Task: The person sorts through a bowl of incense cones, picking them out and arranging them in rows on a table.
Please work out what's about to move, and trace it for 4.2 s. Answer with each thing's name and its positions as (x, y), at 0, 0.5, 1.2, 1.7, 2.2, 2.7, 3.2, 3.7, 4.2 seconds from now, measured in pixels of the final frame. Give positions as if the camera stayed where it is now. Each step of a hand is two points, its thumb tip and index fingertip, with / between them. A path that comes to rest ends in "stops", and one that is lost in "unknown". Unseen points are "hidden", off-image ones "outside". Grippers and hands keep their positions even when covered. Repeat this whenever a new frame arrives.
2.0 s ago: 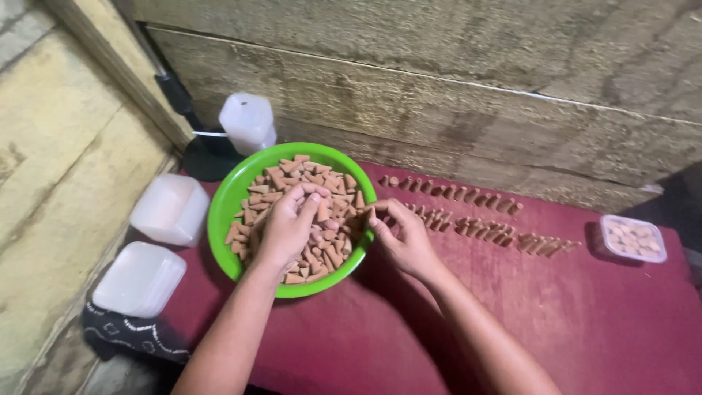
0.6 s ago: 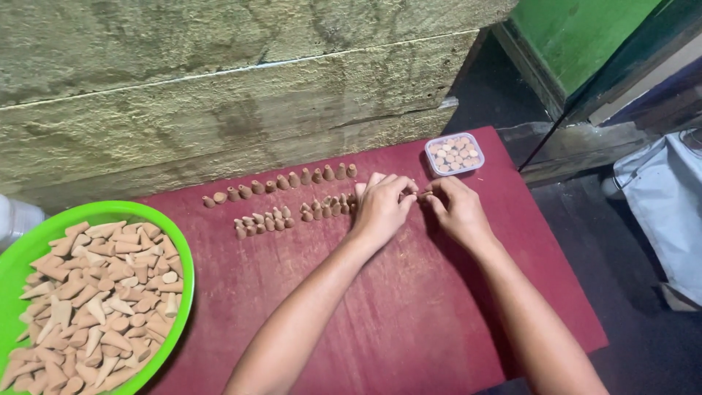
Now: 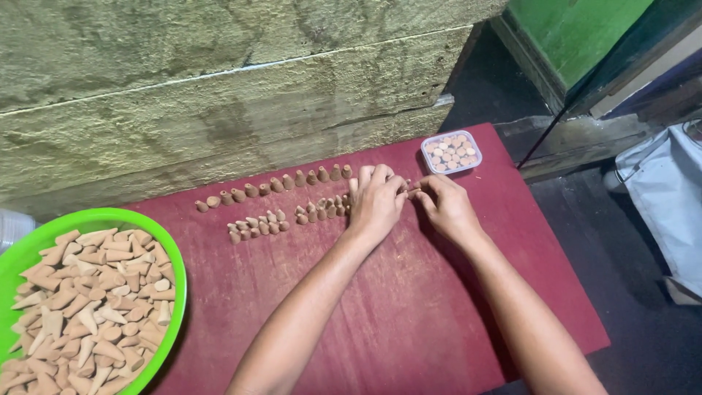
brown incense cone: (414, 192) (411, 190) (412, 190) (408, 216) stops
brown incense cone: (405, 192) (403, 190) (401, 189) (395, 207) (395, 207) hidden hidden hidden hidden
left hand: (403, 198)/(401, 194) (404, 200)/(402, 191) (401, 199)/(400, 191) (312, 303)/(311, 303) outside outside/(28, 379) outside/(44, 375) (190, 302)/(173, 258) (120, 347)/(124, 338)
right hand: (414, 194)/(412, 186) (413, 195)/(411, 185) (415, 196)/(415, 185) (402, 220)/(424, 242) (222, 289)/(239, 288) outside/(62, 378) (133, 271)/(110, 245) (176, 243)/(153, 203) (203, 243)/(172, 205)

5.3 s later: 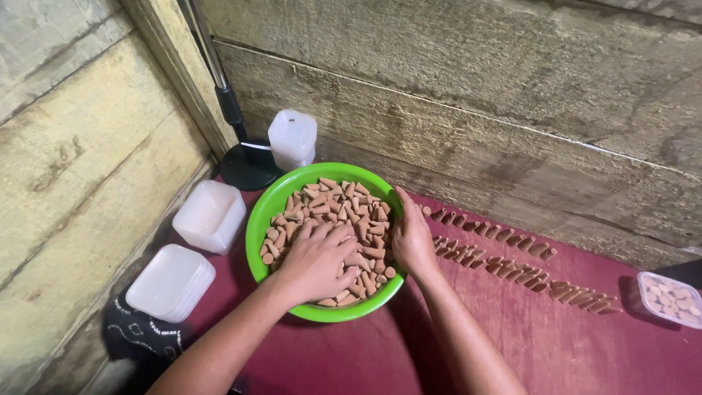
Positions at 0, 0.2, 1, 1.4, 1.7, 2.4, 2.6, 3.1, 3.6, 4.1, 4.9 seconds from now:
left hand: (356, 274)/(350, 254) (343, 282)/(336, 267) (331, 273)/(344, 235) (356, 213)/(361, 188) (373, 300)/(391, 266) (331, 223)/(338, 200) (329, 216)/(333, 187) (302, 237)/(301, 209) (298, 234)/(298, 215) (295, 234)/(298, 215) (311, 232)/(310, 225)
right hand: (401, 221)/(394, 189) (400, 222)/(394, 189) (401, 222)/(392, 195) (403, 222)/(395, 193) (402, 222)/(394, 193) (403, 224)/(393, 194) (403, 225)/(394, 195) (369, 237)/(362, 233) (361, 249)/(364, 242) (357, 235)/(363, 234) (375, 214)/(379, 225)

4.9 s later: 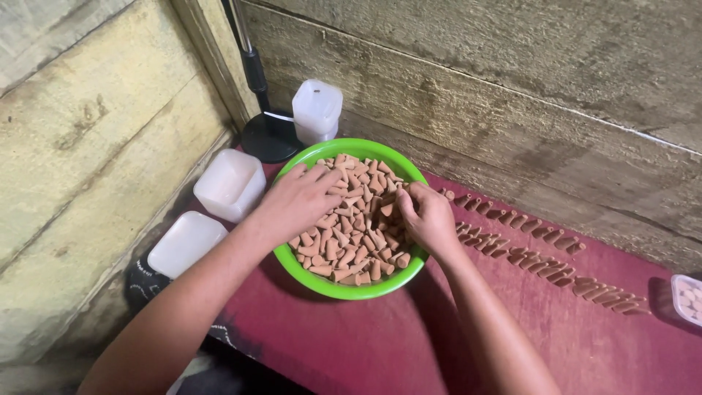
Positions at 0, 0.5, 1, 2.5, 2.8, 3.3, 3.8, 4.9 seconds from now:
brown incense cone: hidden hidden hidden (300, 219) (290, 200) (291, 193) (309, 208) hidden
left hand: (333, 210)/(332, 203) (314, 212)/(314, 192) (356, 207)/(372, 189) (310, 229)/(317, 221) (294, 202)/(300, 191) (292, 196)/(298, 185) (311, 214)/(317, 204) (300, 225)/(307, 219)
right hand: (400, 196)/(403, 207) (399, 196)/(400, 207) (402, 195)/(401, 205) (397, 194)/(397, 201) (396, 190)/(393, 193) (389, 198)/(385, 192) (387, 200)/(384, 195) (387, 210)/(386, 200)

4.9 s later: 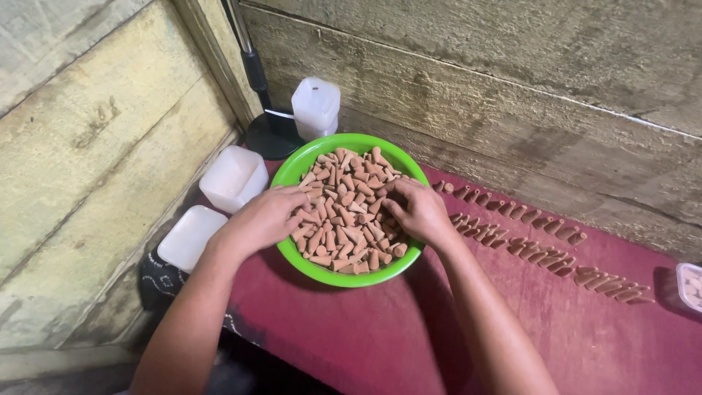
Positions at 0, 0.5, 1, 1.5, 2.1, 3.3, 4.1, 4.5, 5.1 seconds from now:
brown incense cone: (383, 193) (421, 222) (500, 300) (468, 242) (461, 229) (460, 230) (455, 235) stops
brown incense cone: hidden (337, 266) (436, 301) (446, 224) (447, 224) (449, 224) (446, 231) stops
left hand: (299, 220)/(307, 214) (342, 273)/(343, 263) (434, 308)/(444, 305) (451, 229)/(451, 225) (450, 231)/(452, 223) (451, 232)/(450, 218) (389, 316)/(391, 313) (289, 228)/(294, 235) (286, 227)/(300, 210)
right hand: (384, 204)/(383, 195) (432, 222)/(432, 220) (497, 300)/(495, 297) (470, 246)/(473, 238) (461, 238)/(463, 232) (464, 237)/(467, 229) (455, 244)/(461, 264) (373, 208)/(377, 177) (322, 254)/(313, 225)

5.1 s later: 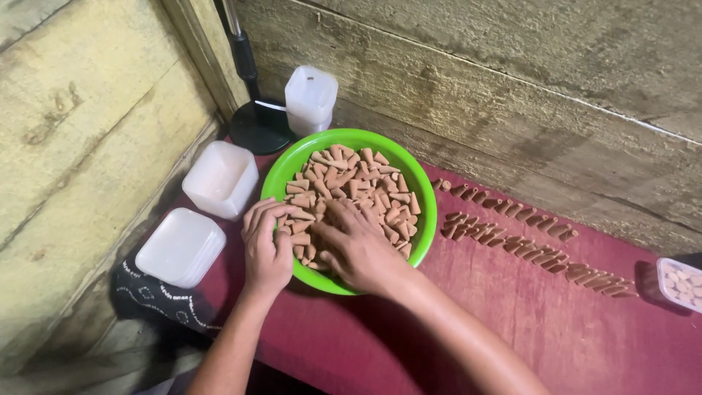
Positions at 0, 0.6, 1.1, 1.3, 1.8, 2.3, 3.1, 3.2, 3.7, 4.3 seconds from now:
brown incense cone: hidden hidden hidden hidden hidden (337, 200) (405, 166) stops
left hand: (279, 230)/(294, 212) (276, 230)/(296, 215) (275, 229)/(293, 220) (275, 229)/(293, 220) (276, 229)/(294, 221) (275, 228)/(293, 222) (370, 249)/(383, 224) (396, 265)/(405, 236) (360, 224)/(363, 207) (340, 186)/(344, 161)
right hand: (319, 260)/(309, 228) (316, 242)/(310, 226) (329, 219)/(330, 211) (317, 255)/(310, 232) (320, 241)/(319, 231) (333, 207)/(335, 205) (406, 172)/(398, 167) (405, 172)/(398, 170) stops

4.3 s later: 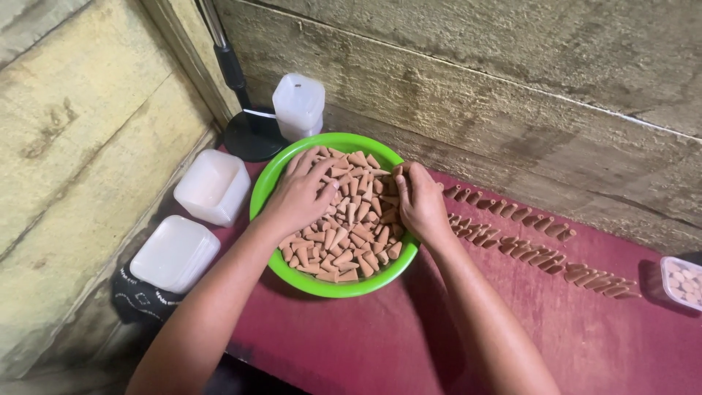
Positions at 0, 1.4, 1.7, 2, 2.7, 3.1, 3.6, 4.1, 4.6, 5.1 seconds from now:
brown incense cone: (398, 171) (398, 176) (396, 176) (389, 181) (456, 261) (501, 300) (500, 302) (484, 285) (459, 231) (455, 225)
brown incense cone: hidden hidden (361, 178) (339, 179) (300, 245) (356, 280) (418, 317) (430, 255) (448, 224) (446, 221)
left hand: (334, 188)/(338, 163) (365, 193)/(352, 194) (364, 193)/(356, 193) (347, 189)/(350, 176) (306, 256)/(310, 232) (417, 332)/(428, 329) (420, 319)/(423, 318) (433, 266)/(438, 261) (446, 224)/(447, 220) (444, 226)/(444, 221)
right hand: (398, 178)/(394, 177) (398, 182)/(396, 178) (395, 185)/(392, 180) (387, 190)/(391, 181) (454, 268)/(451, 255) (502, 306)/(499, 300) (501, 309)/(499, 303) (492, 292)/(492, 284) (459, 240)/(460, 234) (452, 233)/(461, 232)

